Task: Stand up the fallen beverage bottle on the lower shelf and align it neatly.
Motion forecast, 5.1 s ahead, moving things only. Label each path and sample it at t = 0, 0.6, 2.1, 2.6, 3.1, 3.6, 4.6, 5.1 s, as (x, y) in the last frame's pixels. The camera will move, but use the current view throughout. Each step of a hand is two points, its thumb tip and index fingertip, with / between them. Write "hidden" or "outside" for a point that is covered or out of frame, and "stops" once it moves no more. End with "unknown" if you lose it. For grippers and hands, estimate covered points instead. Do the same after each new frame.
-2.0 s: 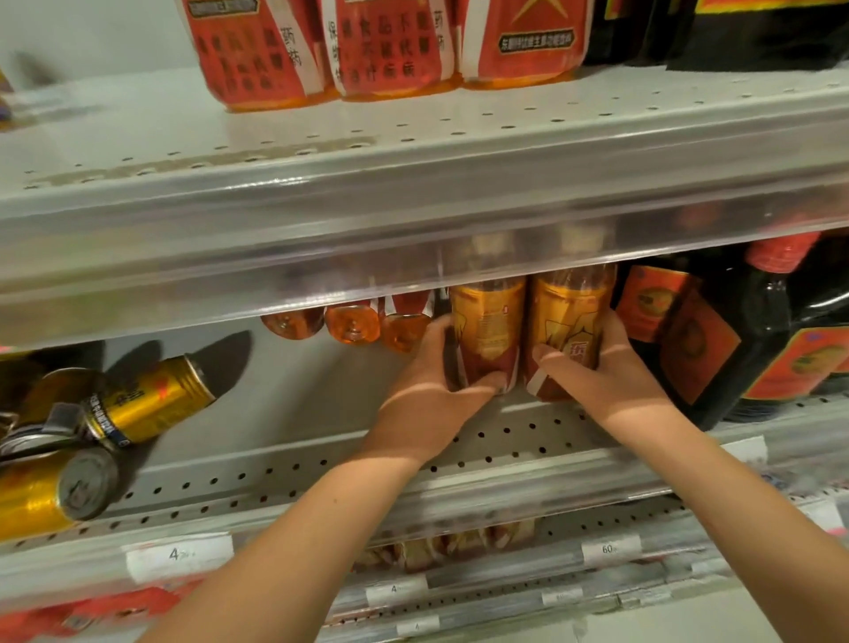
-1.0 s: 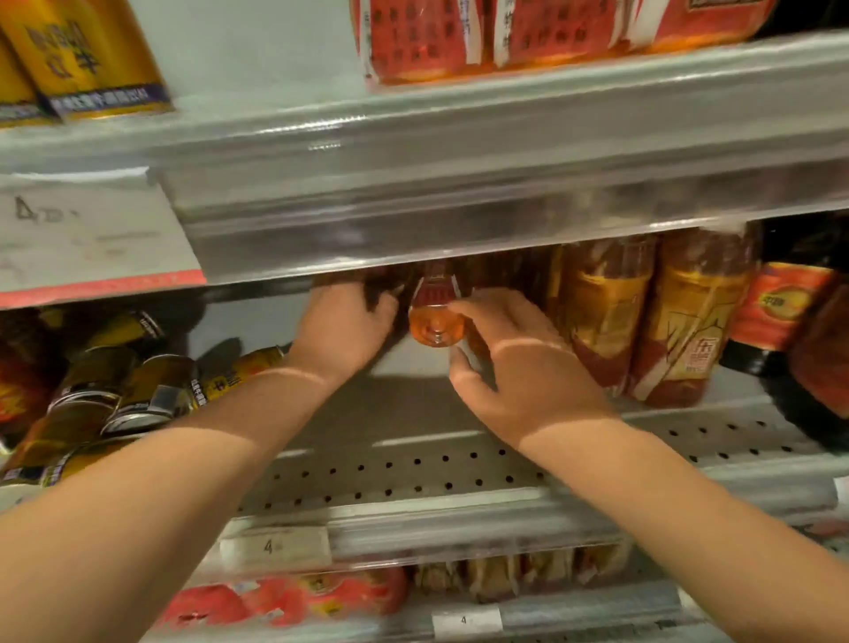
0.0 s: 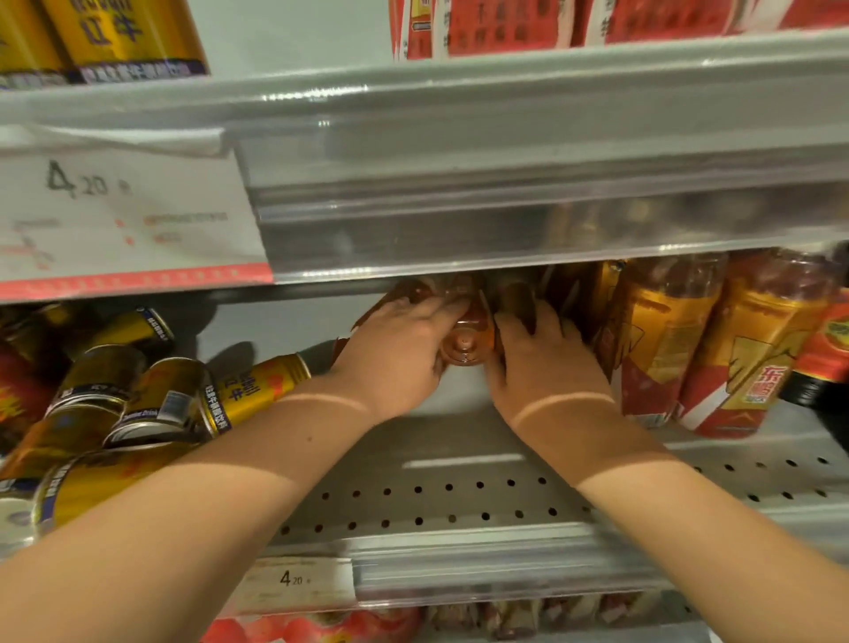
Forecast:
orange energy drink bottle: (378, 316) (379, 328) (413, 309) (424, 340) stops
orange energy drink bottle: (464, 322) (447, 371) (467, 384) (467, 384) (458, 400) (353, 410) (249, 409) (249, 409)
orange energy drink bottle: (517, 308) (516, 412) (571, 387) (571, 387) (585, 408) (474, 388) (356, 389) (356, 389)
left hand: (446, 349)/(469, 294) (459, 358)/(423, 344) (433, 339)/(403, 295) (418, 353)/(379, 342) (495, 408)/(451, 408) (393, 482)/(343, 402) (345, 493)/(336, 473) (487, 360)/(414, 363)
right hand: (490, 346)/(502, 315) (485, 399)/(534, 390) (457, 419)/(475, 390) (554, 412)/(589, 390) (530, 393)/(546, 398) (436, 461)/(501, 347) (459, 458)/(486, 378) (652, 490)/(617, 436)

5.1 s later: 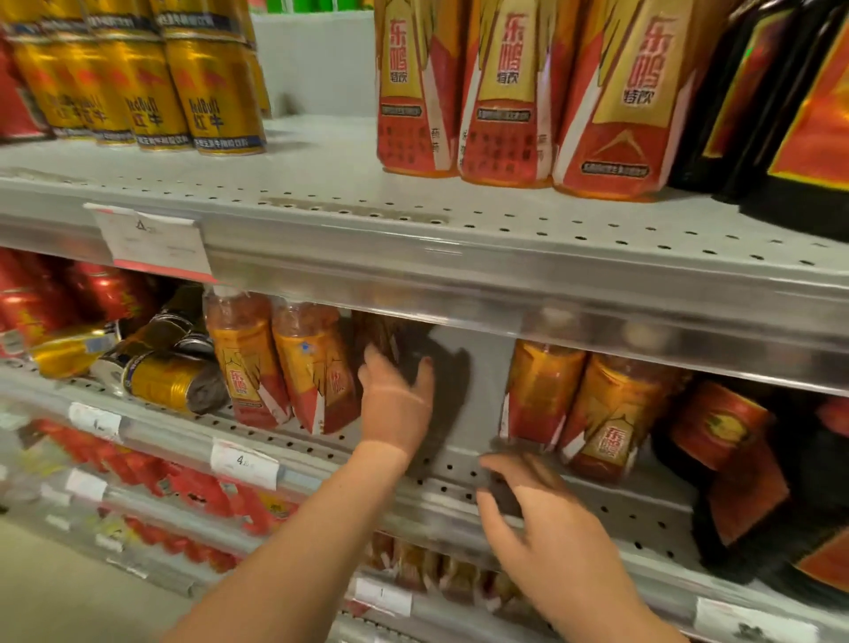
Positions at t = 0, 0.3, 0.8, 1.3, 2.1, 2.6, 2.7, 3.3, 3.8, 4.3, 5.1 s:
orange energy drink bottle: (375, 333) (380, 327) (427, 307) (473, 312) (495, 318) (453, 337) (453, 337) hidden hidden hidden hidden
orange energy drink bottle: (247, 355) (247, 355) (247, 355) (247, 355) (247, 355) (247, 355) (247, 355) (330, 347) (448, 329) (453, 330) (452, 344)
orange energy drink bottle: (316, 365) (316, 365) (316, 365) (316, 365) (316, 365) (316, 365) (316, 365) (399, 378) (449, 391) (468, 388) (479, 390)
left hand: (426, 364)/(377, 352) (411, 342)/(377, 344) (459, 327)/(417, 308) (484, 352)/(468, 322) (503, 357)/(488, 326) (289, 420)/(298, 420) (228, 392)/(224, 393) (347, 373)/(324, 334) (458, 366)/(463, 339) (462, 359)/(468, 335) (459, 430)/(452, 377)
right hand: (478, 486)/(477, 444) (481, 505)/(469, 484) (474, 494)/(468, 464) (439, 470)/(439, 402) (467, 449)/(457, 440) (323, 413)/(364, 357) (270, 409)/(327, 339) (345, 416)/(401, 396) (411, 432)/(462, 398) (436, 430)/(482, 407) (452, 444)/(488, 439)

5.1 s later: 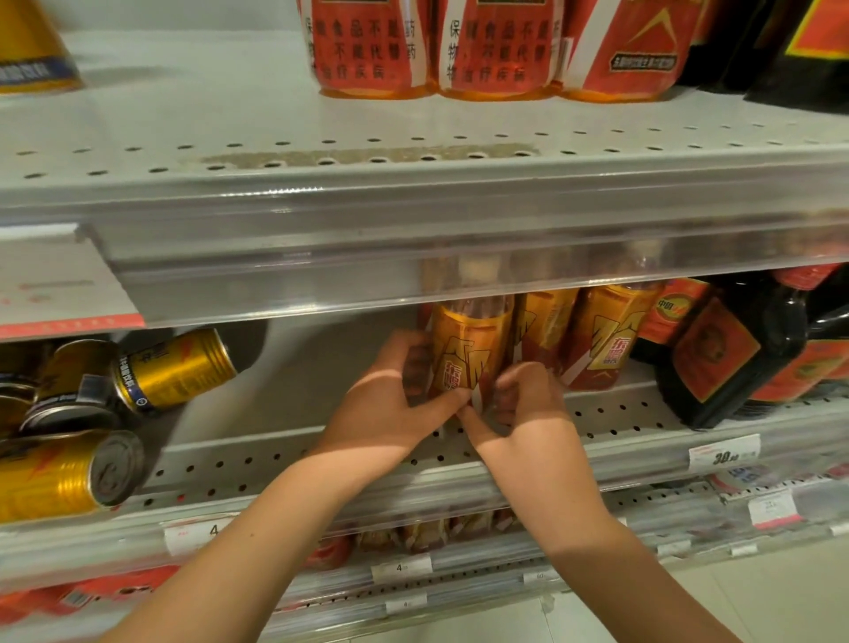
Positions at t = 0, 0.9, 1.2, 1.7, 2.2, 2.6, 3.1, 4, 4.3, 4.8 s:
orange energy drink bottle: (544, 322) (544, 322) (541, 321) (533, 323) (538, 340) (547, 341) (540, 339) (532, 335) stops
left hand: (468, 392)/(438, 341) (477, 376)/(438, 340) (469, 377)/(442, 341) (443, 385)/(430, 351) (433, 376)/(428, 356) (459, 371)/(430, 342) (474, 377)/(437, 335) (481, 380)/(442, 338) (480, 372)/(444, 334) (459, 390)/(423, 340)
right hand: (461, 408)/(495, 390) (534, 384)/(520, 376) (510, 379)/(519, 379) (499, 352)/(559, 314) (513, 389)/(551, 343) (531, 386)/(572, 362) (582, 373)/(643, 330) (543, 374)/(617, 313) (548, 383)/(614, 322) (593, 397)/(620, 354)

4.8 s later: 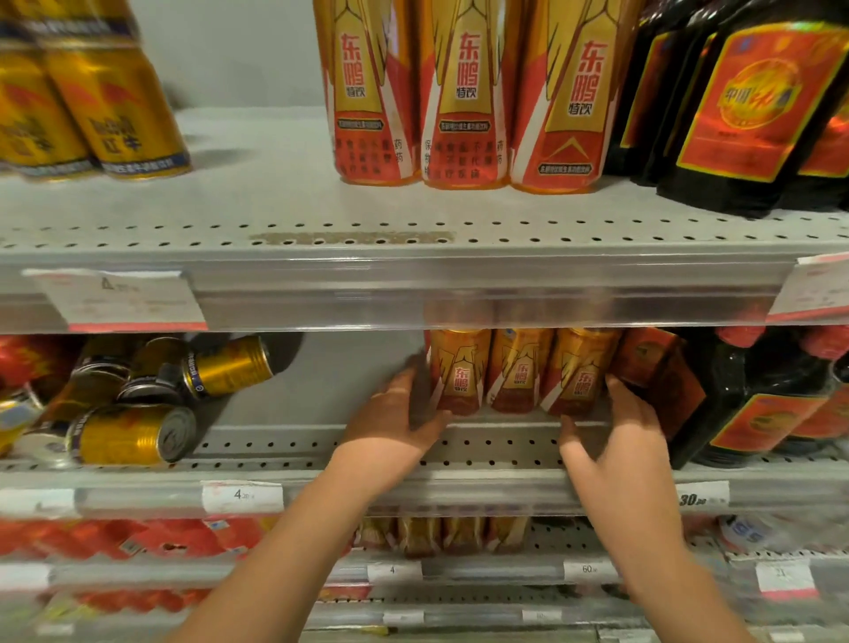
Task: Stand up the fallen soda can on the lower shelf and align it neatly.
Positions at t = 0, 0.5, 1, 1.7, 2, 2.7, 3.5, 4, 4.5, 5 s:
gold Red Bull can: (227, 366) (227, 366) (227, 366) (237, 363) (239, 367) (194, 372) (190, 374) (194, 374) (196, 388) (191, 389)
gold Red Bull can: (133, 435) (133, 435) (133, 435) (133, 434) (130, 434) (120, 423) (90, 393) (103, 333) (134, 336) (144, 342)
left hand: (448, 407)/(425, 363) (238, 462)/(252, 449) (69, 455)/(80, 410) (125, 456)/(143, 388) (125, 456)/(142, 389) (131, 451)/(144, 385) (114, 423)/(113, 363) (132, 331)/(112, 312) (170, 336)/(154, 315) (181, 352)/(188, 320)
right hand: (563, 426)/(592, 391) (365, 456)/(359, 458) (97, 447)/(144, 388) (239, 389)/(232, 348) (238, 396)/(234, 360) (194, 397)/(209, 349) (175, 395)/(202, 341) (173, 386)/(200, 341) (175, 389)/(212, 340) (186, 384)/(211, 355)

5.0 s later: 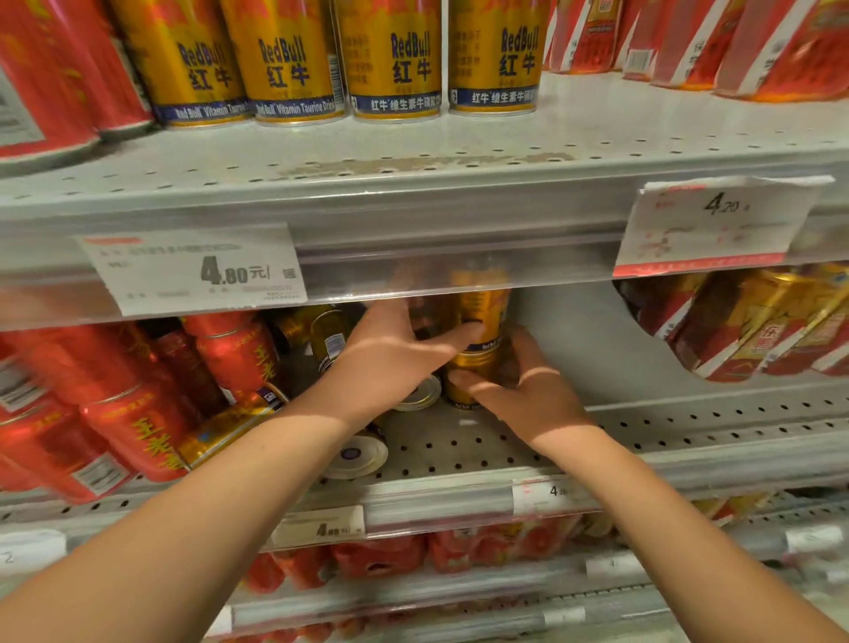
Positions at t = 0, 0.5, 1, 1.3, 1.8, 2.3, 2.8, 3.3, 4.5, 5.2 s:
gold Red Bull can: (471, 375) (537, 352) (552, 344) stops
gold Red Bull can: (478, 316) (548, 291) (567, 286) stops
gold Red Bull can: (417, 384) (417, 384) (417, 384) (413, 366) (431, 355) (431, 355) (435, 361) (438, 369) (472, 351) (472, 351)
gold Red Bull can: hidden hidden (340, 327) (347, 330) (344, 325) (353, 309) (418, 306) (426, 305) (474, 296) (474, 296)
gold Red Bull can: (353, 444) (353, 444) (353, 444) (353, 444) (353, 444) (353, 444) (353, 444) (353, 444) (420, 383) (348, 392)
gold Red Bull can: (228, 428) (228, 428) (228, 428) (228, 428) (228, 428) (228, 428) hidden hidden (297, 426) (252, 422)
left hand: (481, 330)/(470, 295) (420, 350)/(399, 323) (395, 354)/(388, 338) (375, 352)/(380, 330) (379, 331)/(331, 319) (375, 303)/(331, 282) (433, 309)/(428, 279) (438, 315)/(417, 281) (323, 405)/(318, 375) (275, 482)/(238, 403)
right hand: (452, 372)/(477, 335) (520, 353)/(537, 309) (602, 404)/(596, 367) (406, 314)/(425, 314) (409, 368)/(430, 302) (418, 381)/(456, 317) (422, 378)/(456, 319) (419, 403)/(461, 339) (386, 411)/(411, 362) (348, 413)/(377, 352)

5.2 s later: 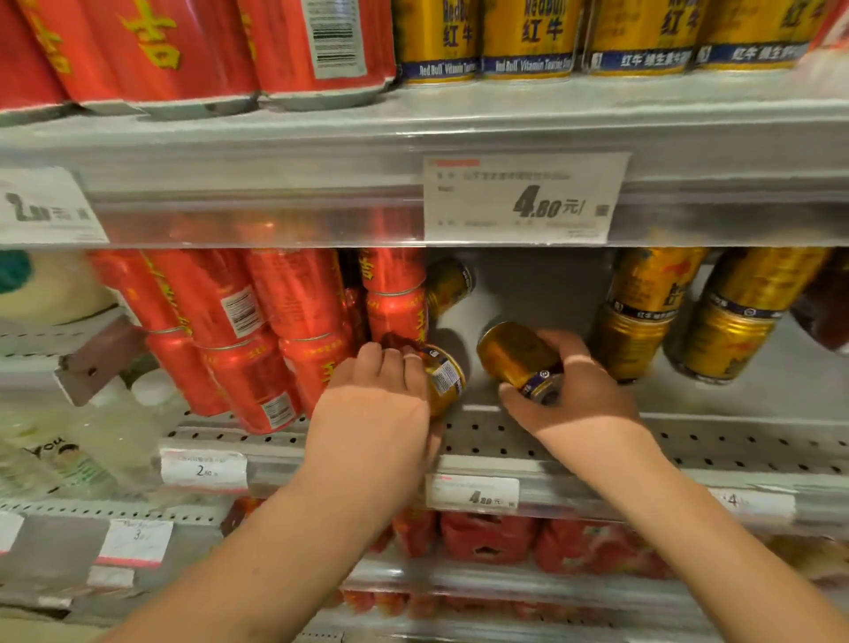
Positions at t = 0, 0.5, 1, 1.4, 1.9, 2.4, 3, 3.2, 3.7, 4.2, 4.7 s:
gold Red Bull can: (523, 362) (565, 344) (557, 374) (581, 380) (567, 387) (559, 366) (582, 327) stops
gold Red Bull can: (427, 379) (461, 357) (490, 317) (555, 290) (624, 303) (574, 300) (631, 261) stops
gold Red Bull can: (446, 285) (446, 285) (446, 285) (446, 285) (446, 285) (446, 285) (462, 269) (446, 275) (499, 293) (483, 304) (468, 276)
left hand: (429, 443)/(396, 363) (478, 354)/(459, 335) (517, 338)/(465, 297) (571, 306)/(552, 268) (632, 312)/(643, 275) (584, 364)/(556, 300) (495, 320)/(487, 277) (454, 295)/(445, 255) (533, 308)/(485, 261) (491, 298)/(500, 256) (501, 317)/(514, 277)
right hand: (501, 387)/(529, 330) (545, 378)/(582, 314) (511, 411)/(550, 360) (548, 419)/(583, 347) (546, 399)/(572, 342) (550, 376)/(570, 369) (578, 396)/(557, 377) (571, 399)/(559, 390) (581, 396)/(566, 389) (580, 396)/(566, 398) (596, 403)/(581, 406)

